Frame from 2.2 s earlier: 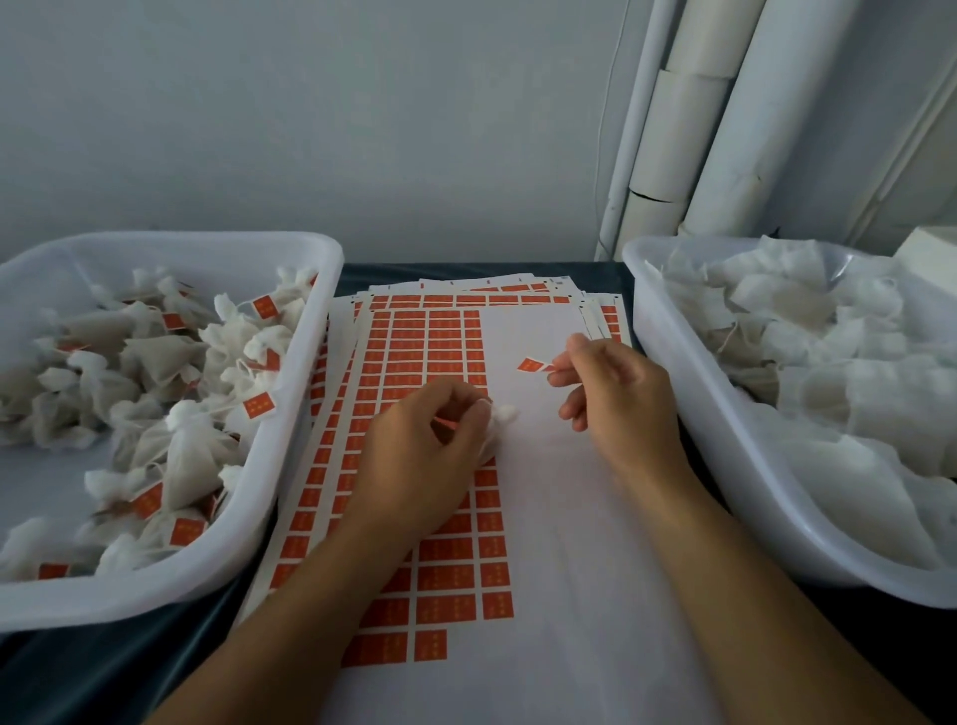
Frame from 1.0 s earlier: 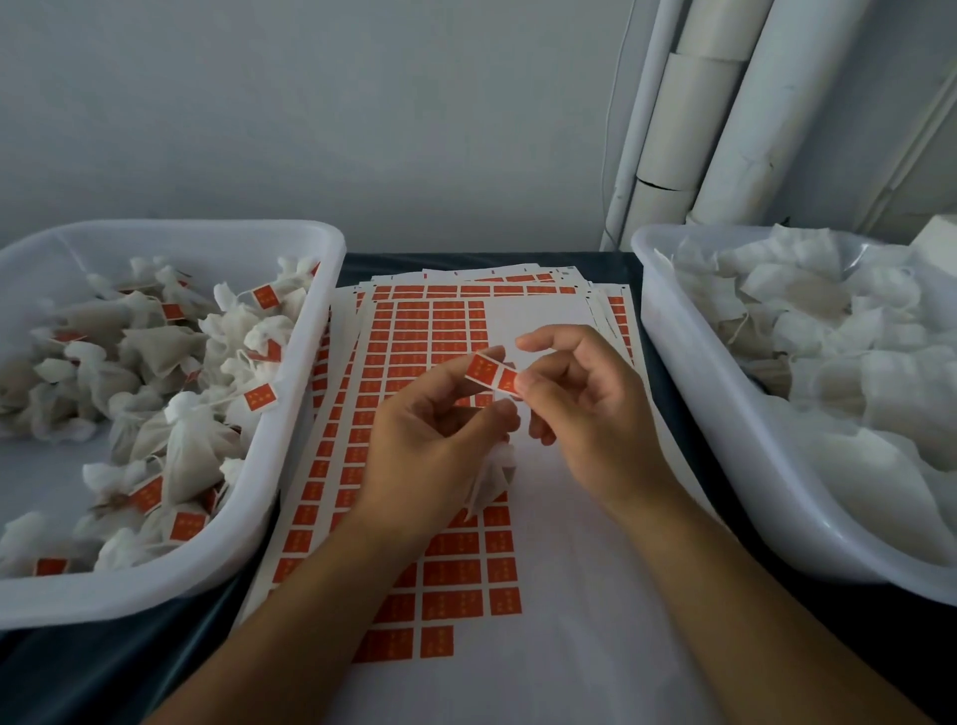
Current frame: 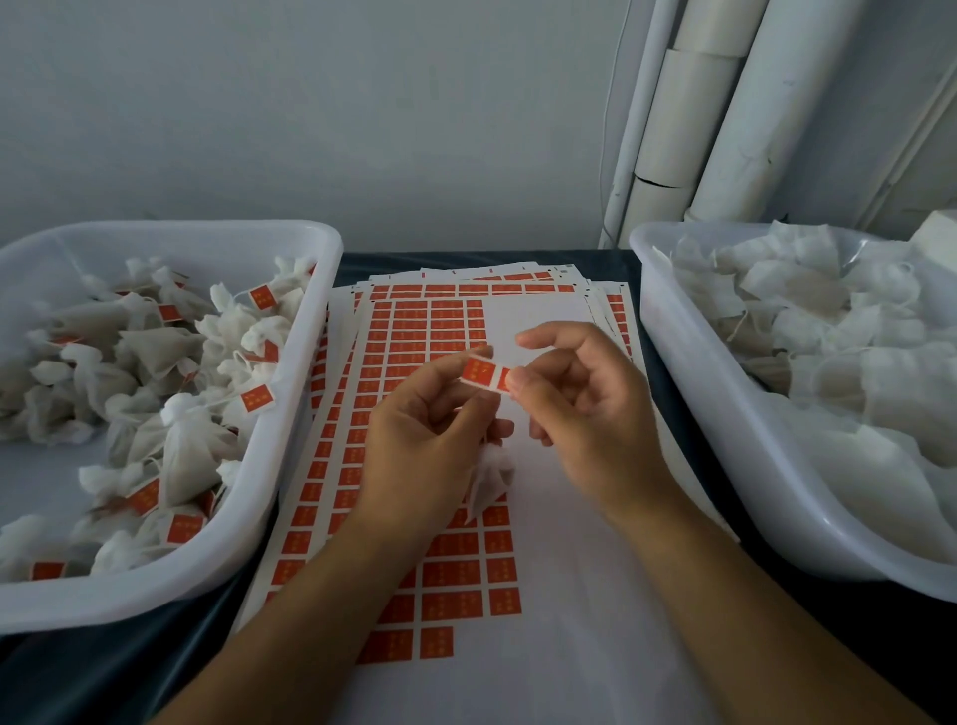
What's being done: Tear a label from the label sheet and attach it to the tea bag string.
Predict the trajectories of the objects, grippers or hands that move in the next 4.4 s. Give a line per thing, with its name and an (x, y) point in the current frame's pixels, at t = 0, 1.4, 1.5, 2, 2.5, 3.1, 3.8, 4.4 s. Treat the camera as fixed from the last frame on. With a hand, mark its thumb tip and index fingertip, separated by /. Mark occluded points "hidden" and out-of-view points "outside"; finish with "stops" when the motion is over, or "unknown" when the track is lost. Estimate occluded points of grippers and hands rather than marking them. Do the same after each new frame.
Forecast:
orange paper label: (490, 375) (520, 356) (520, 356) (519, 357) (522, 352) (545, 377) (492, 415) (544, 333)
white drawstring tea bag: (489, 478) (492, 486) (492, 487) (486, 489) (489, 511) (473, 492) (498, 496) (519, 491)
left hand: (487, 391)/(496, 363) (490, 382)/(492, 370) (484, 383)/(486, 378) (473, 380)/(499, 358) (525, 413)/(490, 357) (483, 369)/(474, 317) (470, 364)/(506, 373) (526, 426)/(518, 364)
right hand: (511, 371)/(517, 342) (546, 344)/(550, 329) (543, 344)/(548, 330) (546, 345)/(548, 327) (549, 342)/(552, 326) (547, 357)/(529, 344) (503, 394)/(493, 384) (562, 334)/(549, 326)

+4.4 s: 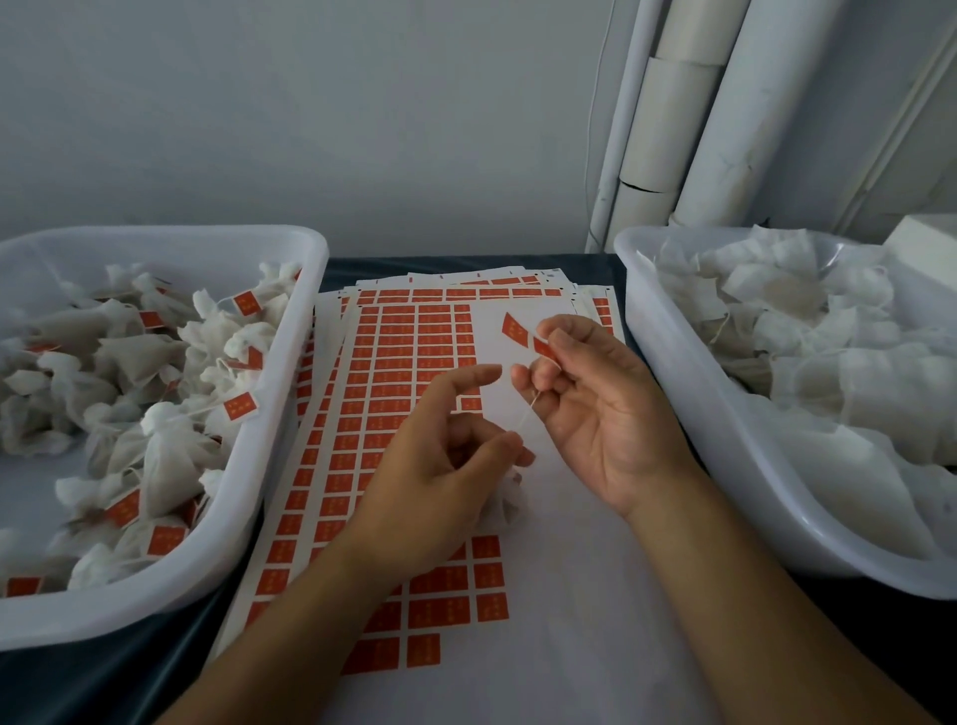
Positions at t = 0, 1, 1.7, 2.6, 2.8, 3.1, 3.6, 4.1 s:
orange paper label: (529, 338) (525, 361) (479, 393) (471, 394) (470, 394) (468, 397) (474, 381) (488, 401)
white drawstring tea bag: (505, 496) (488, 508) (480, 502) (475, 499) (474, 499) (476, 503) (430, 442) hidden
left hand: (513, 431)/(504, 369) (494, 423)/(515, 382) (495, 416)/(498, 360) (481, 403)/(476, 353) (479, 399)/(473, 352) (481, 400)/(470, 350) (492, 400)/(470, 358) (475, 393)/(467, 377)
right hand: (546, 339)/(534, 331) (555, 350)/(550, 333) (497, 380)/(502, 364) (485, 390)/(475, 389) (483, 387)/(483, 387) (483, 387)/(479, 383) (485, 369)/(498, 357) (488, 365)/(499, 352)

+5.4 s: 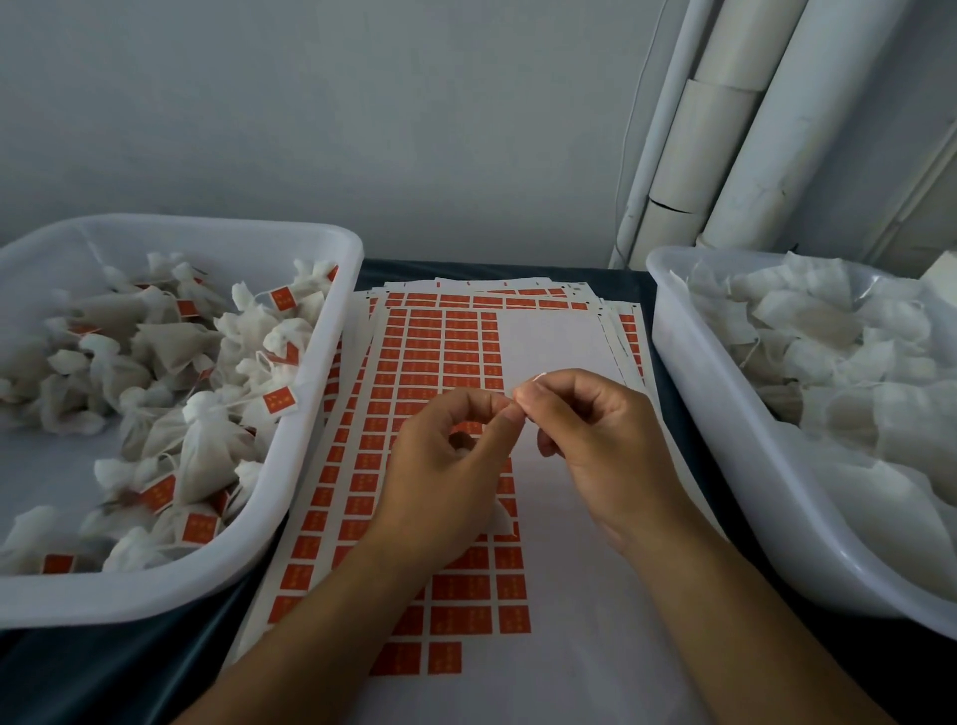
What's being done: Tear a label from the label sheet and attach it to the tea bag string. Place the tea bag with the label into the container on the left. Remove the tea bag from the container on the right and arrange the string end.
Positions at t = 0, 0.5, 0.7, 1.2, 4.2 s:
orange paper label: (514, 404) (524, 405) (531, 412) (540, 429) hidden
white drawstring tea bag: (499, 517) (507, 512) (508, 515) (504, 521) (135, 430)
left hand: (516, 401)/(522, 419) (527, 400)/(535, 422) (524, 413)/(534, 433) (516, 428)/(527, 453) (497, 422)/(468, 367)
right hand: (524, 384)/(513, 397) (536, 379)/(512, 385) (534, 380)/(519, 391) (538, 381)/(524, 388) (441, 233)/(453, 252)

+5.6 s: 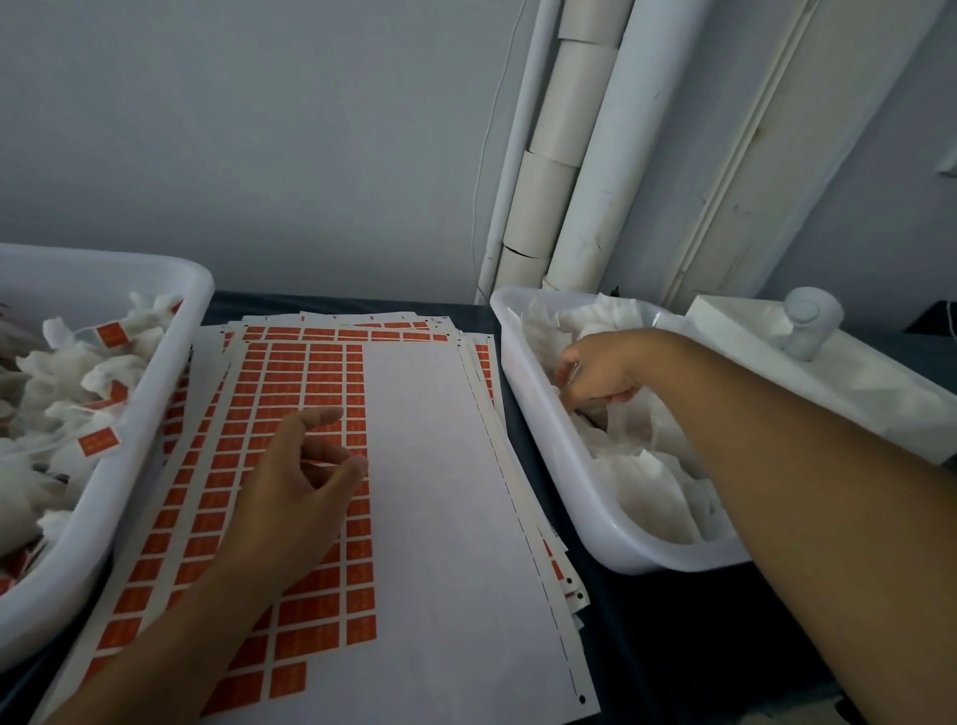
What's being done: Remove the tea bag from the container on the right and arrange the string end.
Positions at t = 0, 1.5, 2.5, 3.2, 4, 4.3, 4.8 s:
white drawstring tea bag: hidden (310, 425) (341, 450) (351, 454) (278, 425) (303, 419) (315, 434)
left hand: (360, 452)/(340, 409) (328, 414)/(320, 412) (386, 453)/(359, 450) (389, 456)/(360, 416) (320, 408)/(347, 434) (285, 395)/(326, 411) (352, 465)/(338, 483)
right hand: (558, 416)/(556, 393) (345, 364)/(336, 386) (397, 358)/(399, 392) (401, 349)/(374, 374) (309, 448)/(299, 483) (336, 418)/(315, 456) (353, 401)/(339, 439)

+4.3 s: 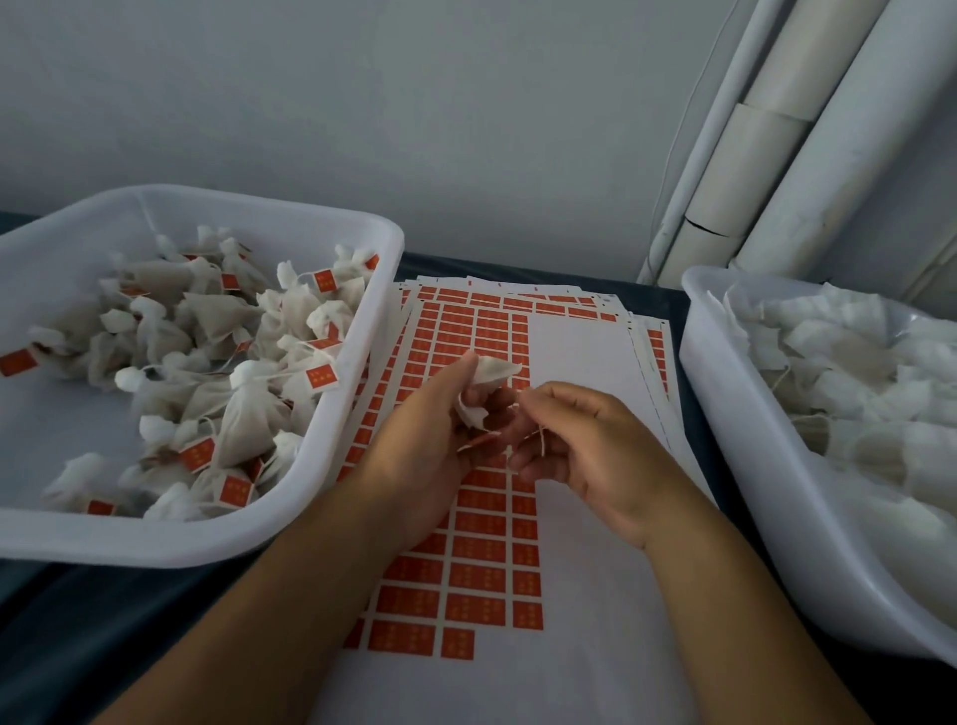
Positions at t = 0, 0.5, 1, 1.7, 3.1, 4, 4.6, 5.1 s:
white drawstring tea bag: (487, 384) (497, 401) (519, 430) (530, 468) (544, 481) (512, 460) (517, 457) (539, 429)
left hand: (472, 357)/(505, 379) (526, 440)/(511, 455) (545, 433)/(567, 450) (494, 406)/(519, 469) (523, 411)/(546, 466) (479, 409)/(503, 434) (477, 401)/(502, 435) (543, 405)/(547, 443)
right hand: (522, 388)/(499, 424) (544, 373)/(525, 411) (525, 397)/(498, 430) (524, 405)/(530, 401) (534, 411)/(528, 419) (511, 440)/(499, 417) (510, 460)/(495, 414) (534, 398)/(530, 396)

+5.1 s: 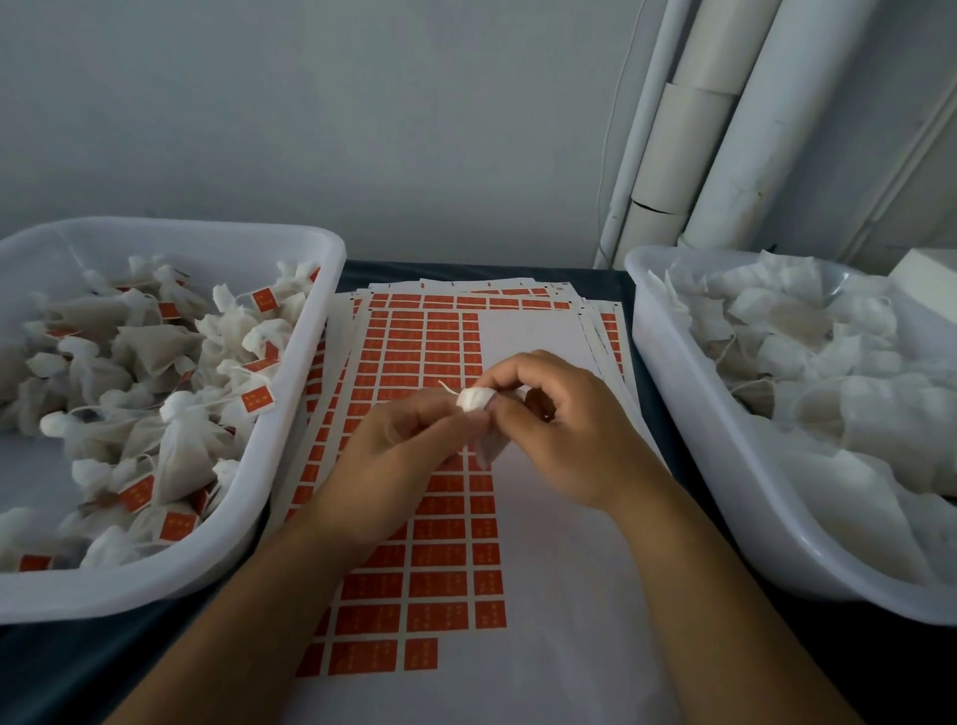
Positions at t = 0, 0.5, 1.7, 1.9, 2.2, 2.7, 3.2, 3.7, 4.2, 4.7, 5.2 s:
white drawstring tea bag: (484, 426) (479, 414) (477, 439) (475, 438) (472, 437) (479, 433) (461, 452) (463, 454) (439, 473) (448, 485) (462, 495)
left hand: (483, 402)/(495, 438) (469, 391)/(483, 397) (466, 403)/(463, 375) (468, 403)/(460, 381) (457, 401)/(447, 394) (446, 401)/(457, 436) (425, 394)/(446, 414) (418, 381)/(444, 390) (416, 378)/(446, 422) (413, 381)/(434, 417) (445, 368)/(448, 378)
right hand: (477, 395)/(473, 394) (482, 374)/(469, 382) (485, 387)/(463, 405) (484, 387)/(458, 403) (477, 394)/(463, 423) (471, 384)/(468, 413) (439, 424)/(442, 396) (435, 436)/(440, 395) (419, 454)/(425, 427) (420, 471)/(430, 439) (439, 457)/(444, 436)

